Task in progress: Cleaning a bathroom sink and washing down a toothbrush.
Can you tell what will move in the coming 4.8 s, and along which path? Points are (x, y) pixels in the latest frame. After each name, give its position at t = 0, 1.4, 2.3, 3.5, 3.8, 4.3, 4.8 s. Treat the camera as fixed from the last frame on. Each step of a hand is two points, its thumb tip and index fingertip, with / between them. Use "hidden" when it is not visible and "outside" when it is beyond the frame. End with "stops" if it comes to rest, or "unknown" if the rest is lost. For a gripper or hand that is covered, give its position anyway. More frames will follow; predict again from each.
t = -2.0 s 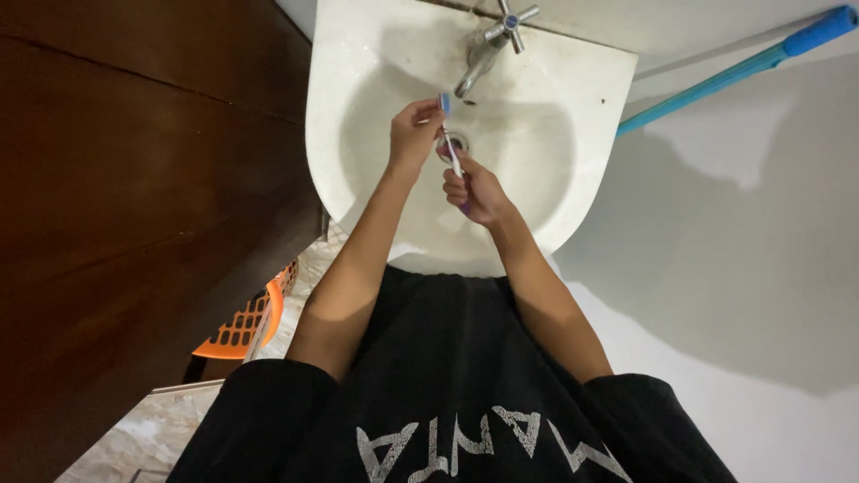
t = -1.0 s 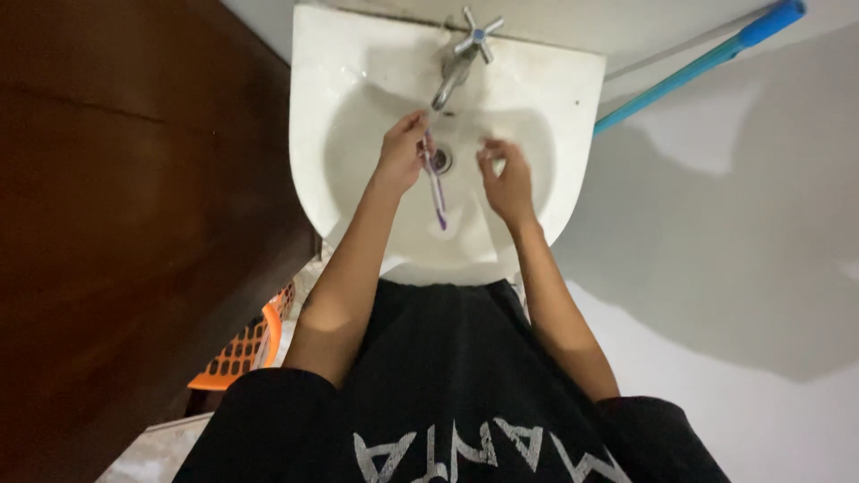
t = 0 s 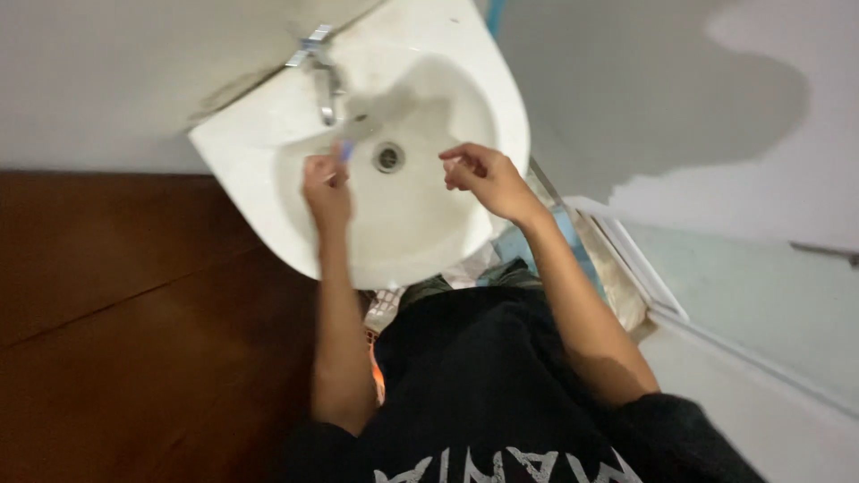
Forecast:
purple and white toothbrush: (336, 169) outside outside outside outside outside outside
frosted bathroom door: (758, 302) outside outside stops
left hand: (340, 164)/(341, 144) outside outside outside outside outside outside
right hand: (449, 164)/(441, 159) outside outside outside outside outside outside

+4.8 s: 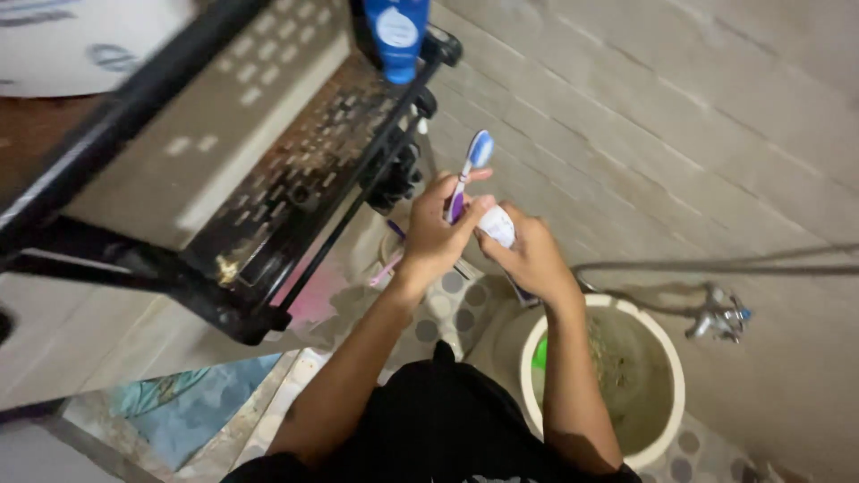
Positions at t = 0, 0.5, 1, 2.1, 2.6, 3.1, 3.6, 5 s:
purple and white toothbrush: (456, 205) (446, 209) (431, 213) (413, 228) (413, 227) (414, 225) (416, 227) (342, 281)
white and purple toothpaste tube: (505, 239) (487, 238) (514, 233) (490, 220) (491, 219) (493, 216) (500, 216) (328, 110)
small white toothpaste cap: (483, 207) hidden hidden hidden hidden hidden hidden (375, 295)
left hand: (490, 203)/(487, 176) (482, 197)/(452, 221) (448, 194)/(437, 224) (428, 215)/(415, 240) (426, 214)/(416, 238) (426, 213)/(416, 237) (430, 216)/(422, 242) (375, 258)/(370, 300)
right hand: (481, 240)/(483, 230) (473, 249)/(480, 208) (463, 245)/(472, 219) (452, 225)/(459, 204) (456, 223)/(463, 209) (457, 221)/(468, 209) (464, 218)/(476, 210) (320, 136)/(287, 117)

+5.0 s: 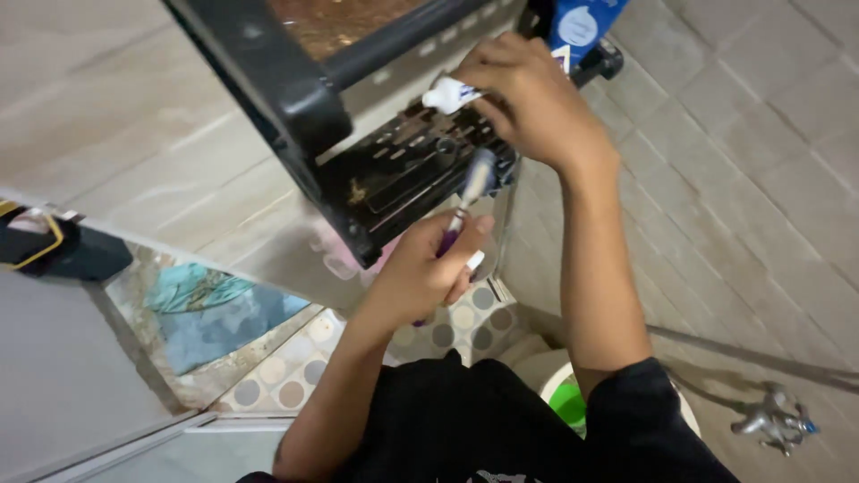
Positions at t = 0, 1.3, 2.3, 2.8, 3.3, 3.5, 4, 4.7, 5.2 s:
purple and white toothbrush: (450, 237) (470, 192) (572, 211) (532, 209) (486, 207) (485, 208) (490, 235) (382, 277) (406, 336)
white and purple toothpaste tube: (494, 81) (578, 223) (634, 258) (600, 258) (560, 256) (556, 263) (626, 152) (421, 148) (434, 131)
small white toothpaste cap: (475, 260) (524, 186) (597, 217) (567, 211) (525, 209) (530, 212) (619, 115) (409, 153) (401, 153)
left hand: (489, 226)/(466, 264) (526, 185)/(518, 179) (616, 219)/(604, 179) (575, 218)/(564, 178) (531, 215)/(519, 181) (527, 214)/(520, 186) (509, 249)/(502, 178) (395, 271)/(421, 215) (419, 341)/(472, 313)
right hand: (475, 102)/(456, 75) (545, 225)/(542, 211) (604, 254)/(595, 240) (575, 249)/(561, 234) (539, 245)/(525, 230) (541, 246)/(525, 235) (604, 157)/(599, 131) (484, 135)/(479, 124) (545, 339)/(550, 324)

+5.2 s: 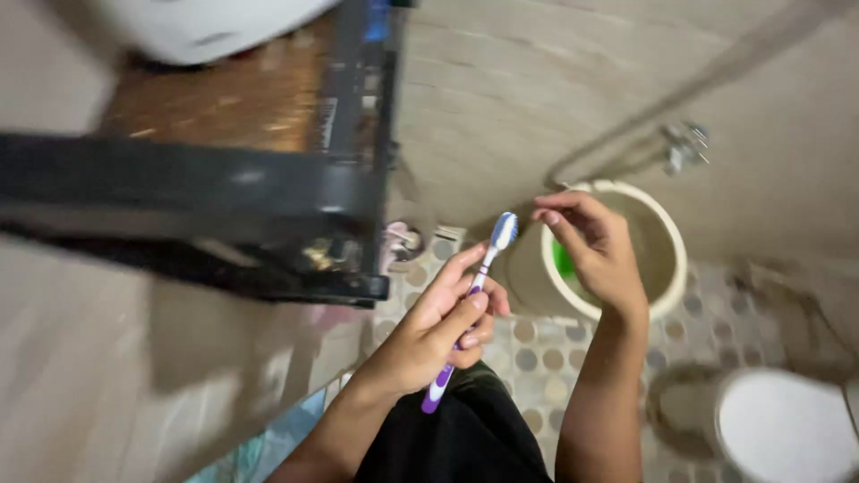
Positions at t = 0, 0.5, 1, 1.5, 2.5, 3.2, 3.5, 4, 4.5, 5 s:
purple and white toothbrush: (470, 309) (497, 324) (442, 424) outside outside (74, 410) outside outside outside outside
white and purple toothpaste tube: (330, 149) (329, 126) (329, 126) hidden hidden hidden hidden hidden hidden hidden
left hand: (483, 301)/(493, 248) (510, 318)/(520, 284) (457, 419)/(475, 389) outside outside/(186, 472) (71, 404)/(99, 365) outside outside outside outside
right hand: (548, 218)/(540, 206) (587, 314)/(588, 308) outside/(533, 470) outside (317, 431)/(310, 425) (228, 431)/(222, 419) (127, 340)/(128, 336) (43, 120)/(49, 108) (55, 28)/(40, 7) (100, 74)/(112, 76)

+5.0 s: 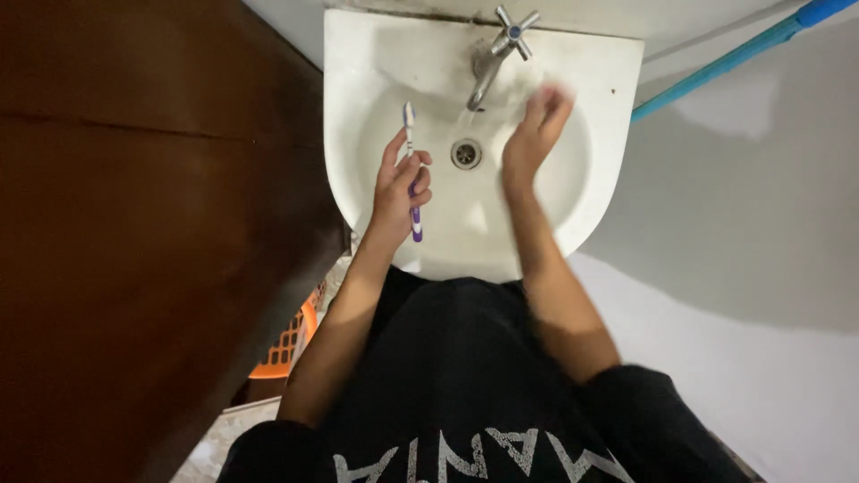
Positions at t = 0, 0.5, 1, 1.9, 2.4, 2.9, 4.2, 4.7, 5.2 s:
purple and white toothbrush: (412, 172) (381, 157) (386, 153) (396, 153) (398, 154) (398, 155) (407, 157) (419, 157) (408, 159)
left hand: (416, 159)/(409, 129) (382, 143)/(377, 114) (388, 137)/(384, 107) (400, 142)/(397, 112) (402, 140)/(399, 110) (403, 141)/(399, 112) (411, 142)/(410, 114) (425, 144)/(425, 117) (408, 145)/(407, 119)
right hand: (537, 93)/(541, 87) (483, 102)/(473, 86) (478, 114)/(467, 98) (495, 100)/(483, 75) (474, 116)/(468, 98) (460, 104)/(458, 97) (465, 104)/(466, 107) (545, 69)/(524, 55) (445, 122)/(443, 128)

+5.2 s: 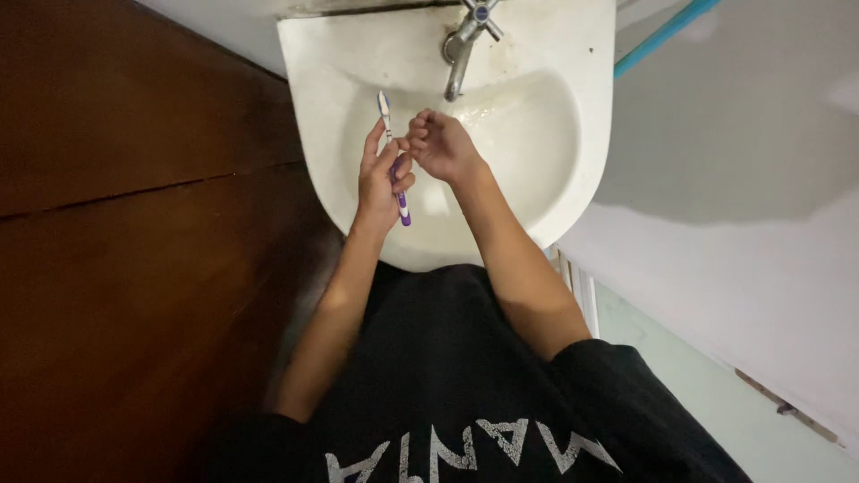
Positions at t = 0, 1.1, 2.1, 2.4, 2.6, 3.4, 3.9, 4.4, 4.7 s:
purple and white toothbrush: (395, 158) (351, 166) (366, 164) (370, 174) (371, 173) (415, 183) (442, 178) (443, 182) (449, 164)
left hand: (392, 144)/(386, 117) (345, 155)/(334, 128) (363, 153)/(353, 127) (366, 158)/(356, 131) (367, 161)/(356, 134) (411, 170)/(399, 146) (441, 165)/(428, 144) (444, 169)/(429, 147) (451, 151)/(436, 128)
right hand: (425, 111)/(424, 118) (412, 88)/(390, 72) (443, 116)/(423, 103) (451, 112)/(417, 102) (425, 90)/(395, 72) (479, 44)/outside (481, 34)/(468, 6) (474, 36)/(479, 16) (487, 31)/(473, 24)

